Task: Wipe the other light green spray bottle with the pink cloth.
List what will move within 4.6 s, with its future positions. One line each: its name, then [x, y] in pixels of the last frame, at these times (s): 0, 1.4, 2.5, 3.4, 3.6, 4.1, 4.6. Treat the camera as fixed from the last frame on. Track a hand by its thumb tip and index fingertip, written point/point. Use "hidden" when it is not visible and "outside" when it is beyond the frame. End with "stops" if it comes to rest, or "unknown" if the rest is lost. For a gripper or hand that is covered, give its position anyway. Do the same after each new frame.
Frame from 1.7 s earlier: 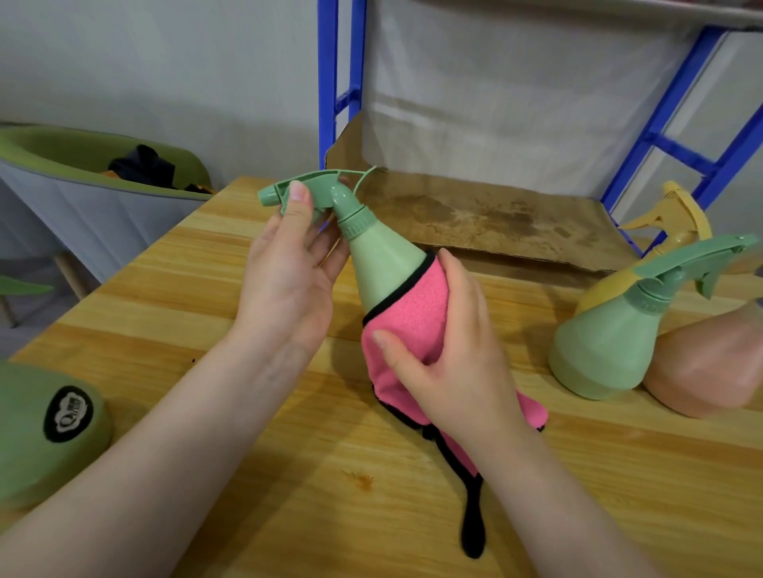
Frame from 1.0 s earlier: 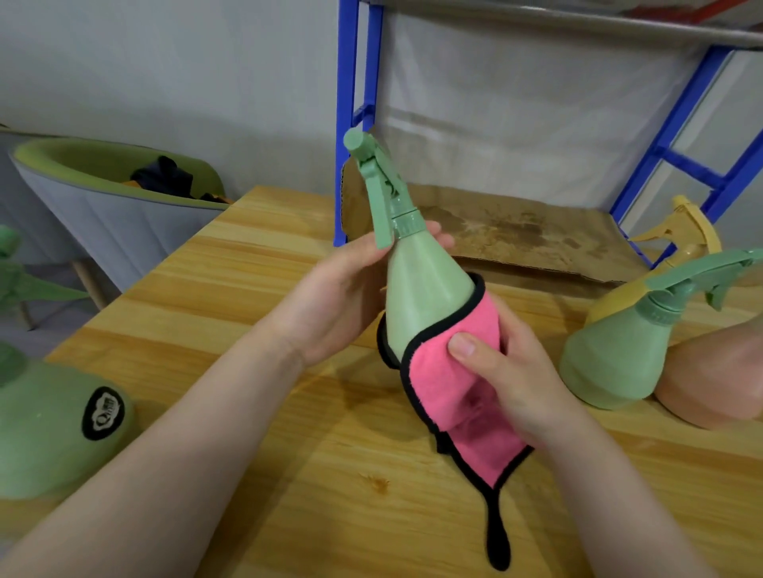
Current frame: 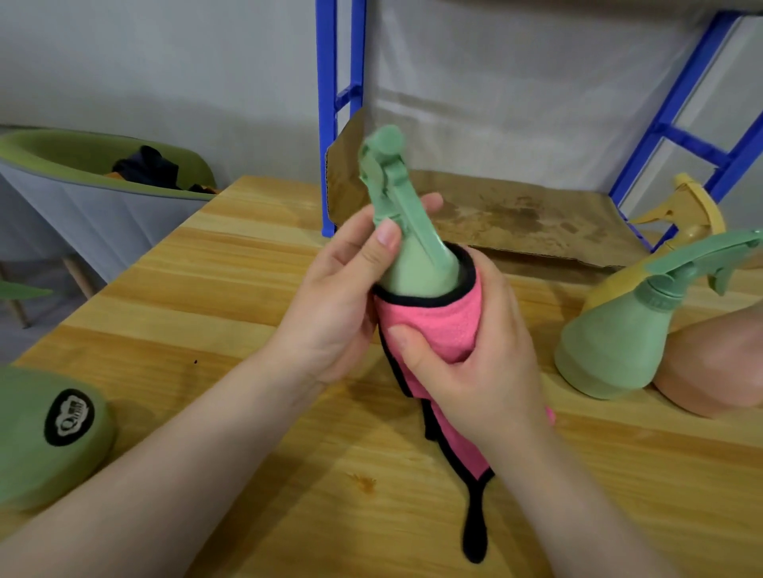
pink cloth with black trim: [441, 364] [460, 370] [479, 366] [491, 373] [495, 372] [462, 374] [461, 382]
left hand: [395, 227]/[425, 209] [391, 287]/[415, 257] [445, 283]/[430, 253] [423, 250]/[431, 217] [415, 234]/[425, 202] [413, 270]/[427, 247] [433, 254]/[427, 225]
right hand: [393, 326]/[450, 246] [451, 286]/[470, 255] [536, 274]/[529, 253] [532, 292]/[528, 260] [528, 320]/[529, 260] [452, 279]/[470, 258] [480, 298]/[434, 293]

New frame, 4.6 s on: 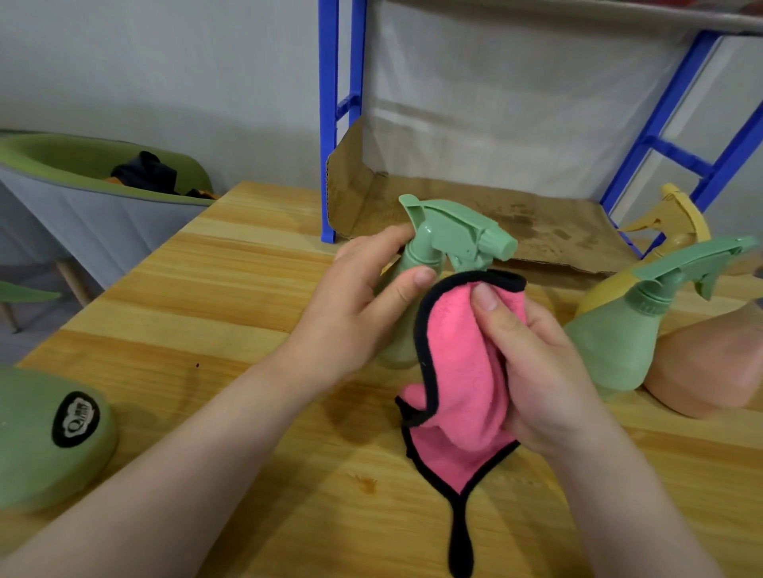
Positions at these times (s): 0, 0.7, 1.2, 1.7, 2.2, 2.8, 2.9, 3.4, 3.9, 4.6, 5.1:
light green spray bottle: [415, 286] [419, 328] [414, 336] [406, 281] [424, 295] [430, 295] [427, 293] [422, 285] [413, 285] [351, 242] [367, 240]
pink cloth with black trim: [461, 381] [485, 376] [484, 385] [490, 370] [474, 371] [461, 376] [460, 376] [471, 372] [476, 379] [469, 382] [440, 383]
left hand: [433, 259]/[427, 232] [426, 303]/[435, 271] [421, 292]/[452, 297] [430, 285]/[417, 256] [421, 309]/[440, 290] [416, 323]/[434, 294] [414, 320]/[434, 287] [402, 311]/[438, 275] [404, 294]/[417, 273] [324, 188]/[349, 180] [307, 182]/[347, 167]
right hand: [479, 302]/[435, 296] [507, 271]/[477, 291] [492, 262]/[468, 298] [569, 258]/[508, 262] [504, 264]/[498, 277] [459, 281]/[475, 283] [463, 281]/[469, 285] [471, 275]/[449, 328] [471, 306]/[448, 305] [497, 330]/[484, 261] [454, 293]/[426, 296]

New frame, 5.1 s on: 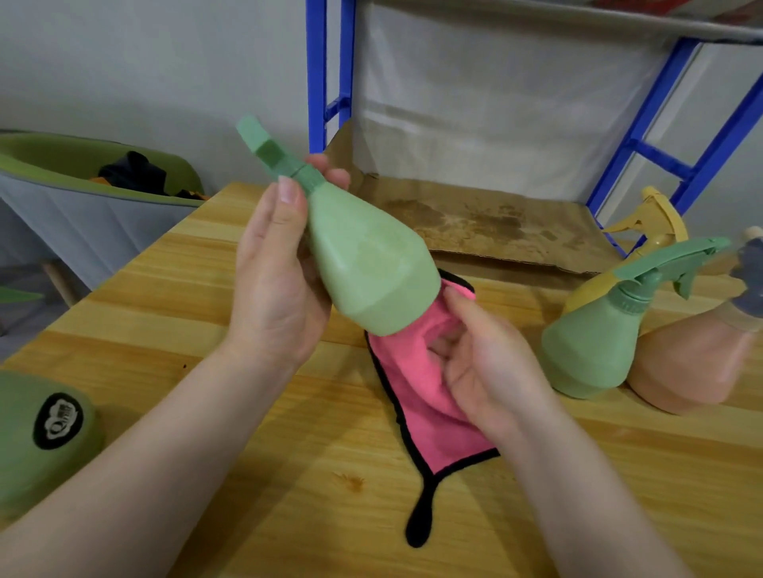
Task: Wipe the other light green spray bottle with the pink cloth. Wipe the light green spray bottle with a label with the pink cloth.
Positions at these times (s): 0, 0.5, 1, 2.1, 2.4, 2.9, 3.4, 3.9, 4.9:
light green spray bottle: [353, 241] [358, 242] [375, 254] [354, 257] [343, 248] [356, 242] [415, 252] [540, 281] [519, 284]
pink cloth with black trim: [427, 381] [394, 384] [409, 371] [406, 373] [404, 342] [403, 376] [479, 399] [540, 436] [535, 446]
left hand: [293, 183]/[332, 169] [342, 210]/[351, 188] [361, 221]/[377, 201] [307, 213]/[331, 205] [288, 206]/[317, 204] [330, 202]/[342, 188] [414, 217]/[426, 197] [584, 244]/[564, 236] [473, 378]/[467, 323]
right hand: [441, 293]/[413, 296] [414, 297]/[385, 310] [447, 300]/[420, 308] [419, 299]/[422, 333] [394, 321]/[404, 285] [399, 328]/[394, 325] [539, 367]/[529, 379] [616, 425]/[611, 424] [596, 441]/[612, 386]

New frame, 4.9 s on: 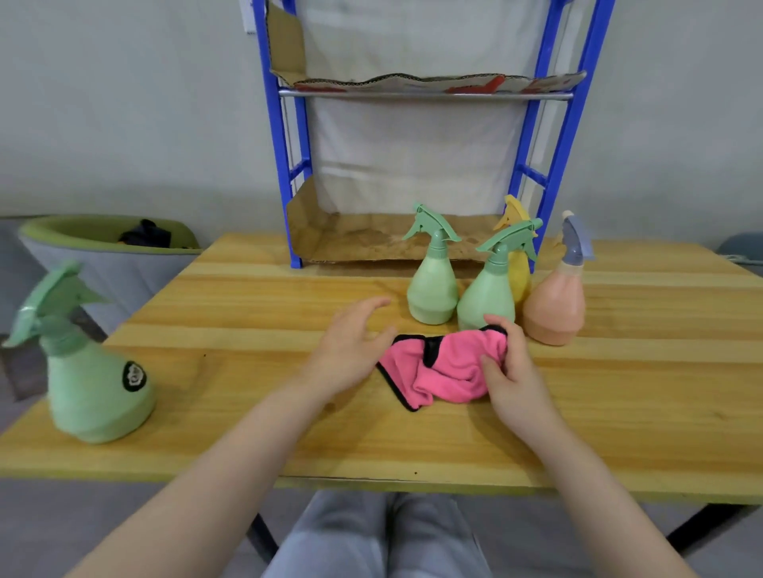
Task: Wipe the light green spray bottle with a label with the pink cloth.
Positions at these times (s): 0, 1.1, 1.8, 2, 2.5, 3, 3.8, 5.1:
light green spray bottle with a label: [87, 369] [97, 361] [319, 280] [326, 282] [331, 292] [321, 279] [313, 269] [283, 267]
pink cloth with black trim: [444, 367] [298, 358] [380, 299] [370, 310] [352, 329] [351, 330] [350, 334] [345, 331]
left hand: [394, 325]/[390, 294] [92, 320]/[92, 338] [319, 247]/[326, 237] [332, 251]/[333, 245] [330, 260]/[341, 259] [314, 252]/[332, 240] [297, 241]/[307, 230] [248, 232]/[268, 225]
right hand: [482, 358]/[481, 317] [306, 339]/[313, 358] [399, 232]/[396, 240] [370, 245]/[371, 248] [335, 282]/[342, 263] [326, 287]/[333, 253] [326, 287]/[333, 256] [328, 282]/[320, 263]

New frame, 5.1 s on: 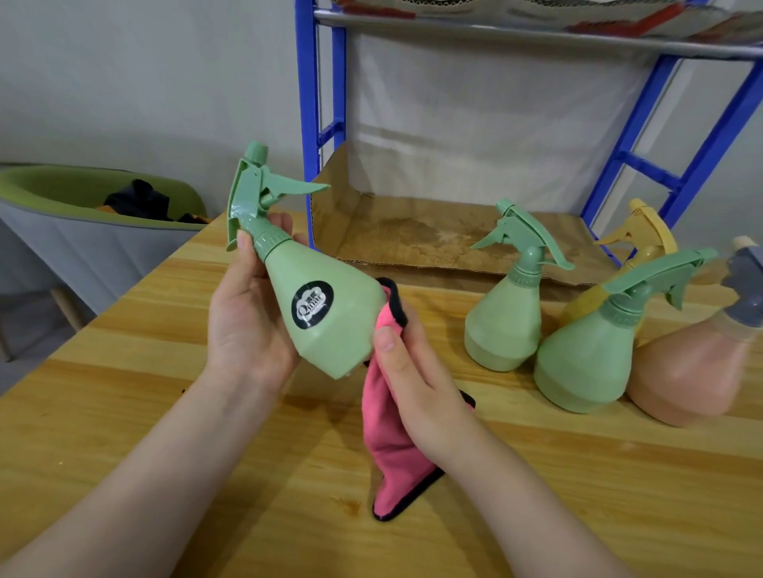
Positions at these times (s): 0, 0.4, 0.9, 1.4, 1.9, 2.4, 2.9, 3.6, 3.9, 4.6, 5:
light green spray bottle with a label: [304, 284] [357, 351] [405, 337] [364, 317] [325, 289] [376, 360] [406, 319] [333, 284] [339, 297] [389, 334] [384, 327]
pink cloth with black trim: [396, 411] [405, 421] [411, 419] [400, 405] [402, 407] [404, 419] [411, 409] [397, 411] [400, 413] [405, 412] [398, 417]
left hand: [255, 229]/[286, 222] [355, 273]/[375, 276] [399, 310]/[406, 274] [366, 287]/[368, 257] [272, 239]/[305, 230] [388, 303]/[405, 289] [408, 312]/[418, 282] [250, 228]/[308, 219] [268, 231]/[327, 233] [360, 267]/[394, 278] [403, 322]/[408, 282]
right hand: [376, 328]/[362, 288] [362, 330]/[346, 299] [386, 308]/[394, 293] [360, 328]/[385, 277] [376, 331]/[388, 276] [368, 336]/[365, 304] [401, 304]/[415, 289] [366, 335]/[389, 279] [369, 338]/[375, 286] [381, 318]/[389, 305] [367, 330]/[381, 297]

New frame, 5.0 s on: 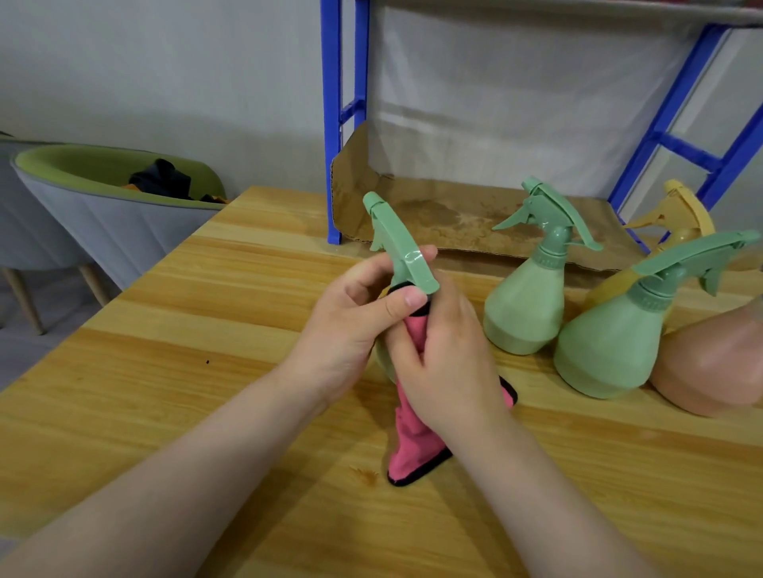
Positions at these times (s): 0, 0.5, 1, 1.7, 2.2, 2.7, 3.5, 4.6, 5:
light green spray bottle with a label: [405, 304] [346, 258] [363, 268] [424, 303] [370, 265] [350, 263] [412, 309] [353, 277] [392, 342]
left hand: [425, 299]/[430, 260] [272, 200]/[322, 203] [317, 206]/[350, 194] [437, 312]/[440, 256] [335, 220]/[361, 206] [293, 200]/[338, 195] [418, 280]/[433, 260] [284, 197]/[343, 205] [390, 256]/[416, 280]
right hand: [389, 307]/[402, 275] [389, 308]/[411, 253] [390, 314]/[400, 259] [396, 299]/[420, 269] [376, 320]/[414, 255] [374, 332]/[402, 262] [383, 317]/[396, 283] [375, 333]/[389, 273] [360, 337]/[373, 275]

